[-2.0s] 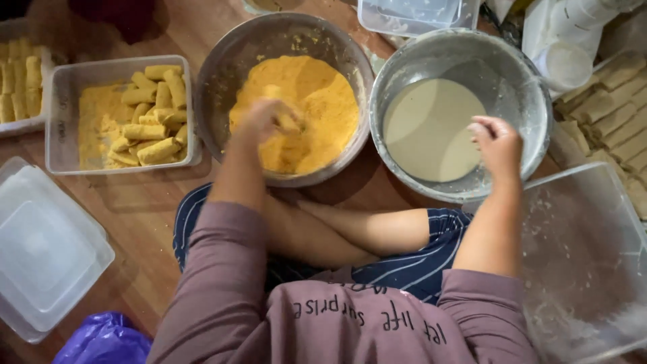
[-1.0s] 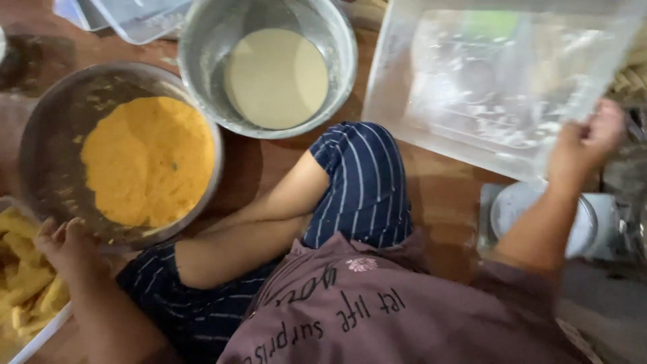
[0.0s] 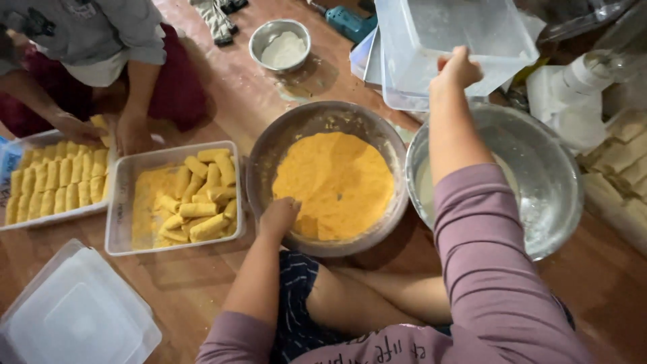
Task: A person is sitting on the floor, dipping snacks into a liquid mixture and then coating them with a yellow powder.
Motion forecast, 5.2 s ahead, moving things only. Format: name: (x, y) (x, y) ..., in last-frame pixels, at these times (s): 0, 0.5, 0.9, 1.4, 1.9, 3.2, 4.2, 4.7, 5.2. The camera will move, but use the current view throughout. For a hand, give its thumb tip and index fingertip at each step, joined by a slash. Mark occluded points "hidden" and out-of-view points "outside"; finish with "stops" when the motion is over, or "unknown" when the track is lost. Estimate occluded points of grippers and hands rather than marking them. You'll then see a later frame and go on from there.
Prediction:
empty clear plastic container: (457, 42) (428, 27) stops
left hand: (296, 203)/(294, 211) (301, 212)/(300, 204) (299, 217)/(298, 217) (308, 235)/(301, 220) (323, 260)/(319, 246) (299, 222)/(296, 210) (308, 222)/(302, 211) (300, 216)/(293, 211) (305, 215)/(298, 207)
right hand: (462, 50)/(466, 56) (448, 89)/(454, 81) (553, 199)/(556, 191) (554, 220)/(554, 222) (578, 243)/(571, 250) outside outside unknown

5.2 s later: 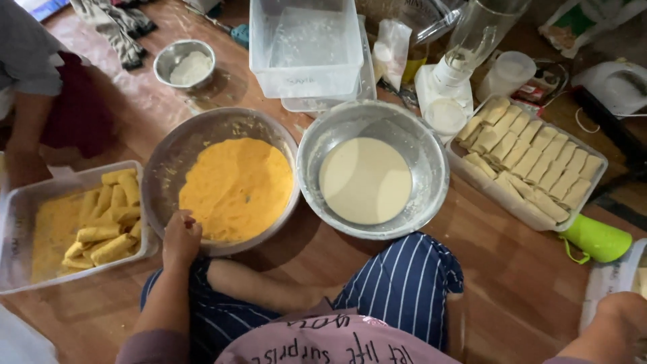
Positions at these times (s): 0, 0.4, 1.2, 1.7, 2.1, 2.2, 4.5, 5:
tray heaped with pale uncoated rolls: (607, 299) (612, 308) (619, 354) (622, 363) (622, 363) (622, 363) hidden hidden
tray of flat pale uncoated rolls: (528, 162) (528, 162) (528, 162) (507, 170) (516, 165) (515, 164) (481, 158) (481, 158)
left hand: (197, 225)/(190, 219) (196, 229)/(191, 217) (218, 219)/(215, 214) (213, 224)/(208, 215) (211, 222)/(205, 216) (210, 221)/(205, 215) (212, 229)/(205, 217) (213, 231)/(207, 218)

